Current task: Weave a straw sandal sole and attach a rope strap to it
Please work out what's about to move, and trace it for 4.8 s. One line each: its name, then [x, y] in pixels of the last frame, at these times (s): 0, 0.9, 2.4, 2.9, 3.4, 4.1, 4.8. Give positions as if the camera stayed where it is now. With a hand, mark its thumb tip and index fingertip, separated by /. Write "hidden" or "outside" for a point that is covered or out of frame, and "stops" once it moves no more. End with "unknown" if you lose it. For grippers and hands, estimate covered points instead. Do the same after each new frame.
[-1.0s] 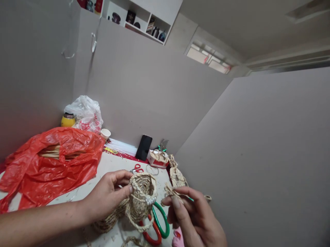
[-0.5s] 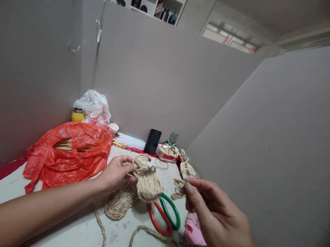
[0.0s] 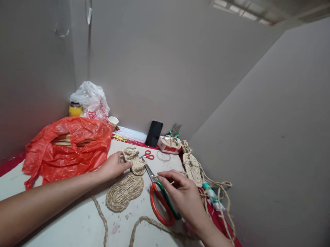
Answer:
straw sandal with beaded strap: [135, 161] [142, 160] [134, 176] [136, 174] [129, 170] hidden hidden
plain woven straw sole: [125, 192] [125, 192] [130, 204] [131, 203] [129, 201] [127, 184] [128, 171]
left hand: [133, 163]/[128, 155] [138, 179]/[131, 153] [142, 182]/[148, 182] [144, 177]/[146, 178] [142, 182]/[146, 175] [134, 161]/[136, 158] [132, 148]/[136, 143]
right hand: [159, 177]/[157, 177] [159, 179]/[155, 180] [150, 183]/[147, 173] [150, 183]/[147, 181] [158, 178]/[157, 180] [169, 167]/[167, 166] [140, 162]/[137, 158]

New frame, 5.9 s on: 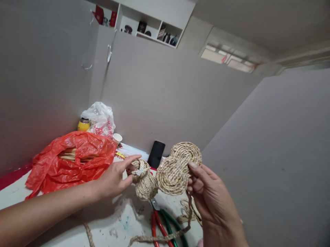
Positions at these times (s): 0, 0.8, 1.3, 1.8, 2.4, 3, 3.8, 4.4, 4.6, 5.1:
straw sandal with beaded strap: [143, 180] [137, 158] [128, 199] [130, 210] stops
plain woven straw sole: [178, 168] [151, 205] [147, 206] [137, 206] [131, 187] [134, 187] [139, 195] [133, 186] [133, 180] [131, 174]
long braided straw rope: [178, 234] hidden hidden hidden [150, 170] [144, 172] [145, 173] [143, 168] [141, 166] [134, 169]
left hand: [130, 175]/[141, 157] [124, 161]/[134, 146] [125, 189]/[136, 182] [145, 190]/[148, 186] [140, 171]/[139, 165] [139, 176]/[141, 170] [150, 185]/[147, 177] [136, 170]/[137, 172] [134, 164]/[135, 165] [130, 155]/[128, 155]
right hand: [188, 163]/[188, 165] [159, 199]/[156, 197] [154, 197]/[153, 197] [143, 195]/[143, 198] [160, 173]/[157, 168] [149, 173]/[149, 173] [150, 172]/[150, 175] [150, 172]/[148, 174] [148, 177]/[145, 184] [137, 181]/[133, 184]

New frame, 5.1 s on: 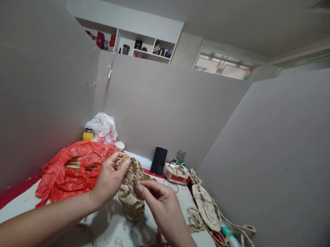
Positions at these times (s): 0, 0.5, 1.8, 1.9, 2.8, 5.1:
plain woven straw sole: [133, 178] [136, 176] [139, 170] [140, 170] [141, 167] [148, 171]
right hand: [138, 185]/[136, 188] [140, 188]/[135, 189] [140, 187]/[138, 183] stops

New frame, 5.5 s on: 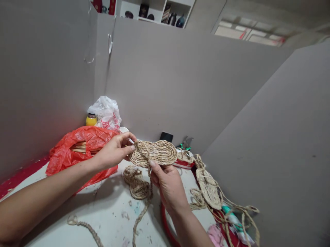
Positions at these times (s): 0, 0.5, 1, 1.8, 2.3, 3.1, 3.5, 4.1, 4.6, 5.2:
plain woven straw sole: [153, 154] [152, 156] [151, 156] [154, 155] [153, 154] [159, 149] [143, 146] [136, 151] [143, 166] [141, 165]
long braided straw rope: [148, 161] [151, 159] [151, 161] [152, 160] [149, 158] [156, 155] [128, 163] [147, 201] [147, 209] [147, 209]
left hand: [140, 147]/[138, 145] [137, 153]/[139, 148] [134, 151]/[135, 148] [137, 149]/[137, 145] [139, 148]/[134, 143] [139, 141]/[139, 138] [139, 145]/[139, 146] [133, 137]/[131, 142] [143, 147]/[145, 154] [145, 152]/[155, 164]
right hand: [151, 160]/[154, 166] [154, 163]/[155, 166] [153, 163]/[154, 166] [154, 163]/[154, 166] [152, 162]/[152, 165] [158, 158]/[160, 165] [135, 170]/[133, 170] [149, 170]/[148, 181] [151, 163]/[154, 178] [148, 165]/[147, 178]

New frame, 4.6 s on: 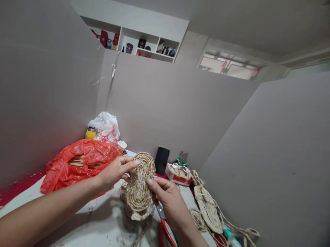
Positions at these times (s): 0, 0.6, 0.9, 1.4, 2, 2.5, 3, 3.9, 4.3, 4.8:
straw sandal with beaded strap: [135, 210] [135, 210] [135, 210] [135, 210] [135, 210] [132, 200] [137, 196] [147, 181] [142, 184] [147, 195]
plain woven straw sole: [140, 182] [139, 181] [136, 176] [133, 173] [128, 157] [127, 157] [128, 158] [126, 158] [131, 162] [132, 161]
left hand: [140, 162]/[142, 170] [142, 167]/[152, 180] [142, 166]/[151, 174] [140, 166]/[145, 169] [137, 157]/[136, 158] [136, 157]/[136, 157] [136, 158]/[136, 159] [137, 157]/[136, 158] [144, 173]/[141, 168] [143, 173]/[142, 166]
right hand: [147, 179]/[151, 195] [145, 180]/[144, 195] [146, 180]/[144, 195] [158, 172]/[155, 178] [160, 172]/[157, 174] [142, 192]/[138, 177] [147, 191]/[141, 177] [159, 181]/[162, 169] [153, 188]/[151, 180] [161, 177]/[158, 171]

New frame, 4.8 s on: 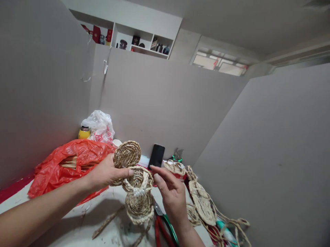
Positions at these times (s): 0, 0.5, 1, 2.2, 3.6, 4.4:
straw sandal with beaded strap: [139, 196] [143, 201] [142, 202] [159, 193] [154, 200] [144, 201]
left hand: [136, 172]/[136, 166] [138, 179]/[138, 170] [137, 177]/[137, 166] [135, 167]/[134, 164] [135, 168]/[135, 164] [136, 172]/[136, 162]
right hand: [155, 176]/[151, 169] [151, 175]/[148, 178] [150, 178]/[147, 175] [163, 170]/[157, 163] [162, 169]/[157, 172] [158, 173]/[157, 171]

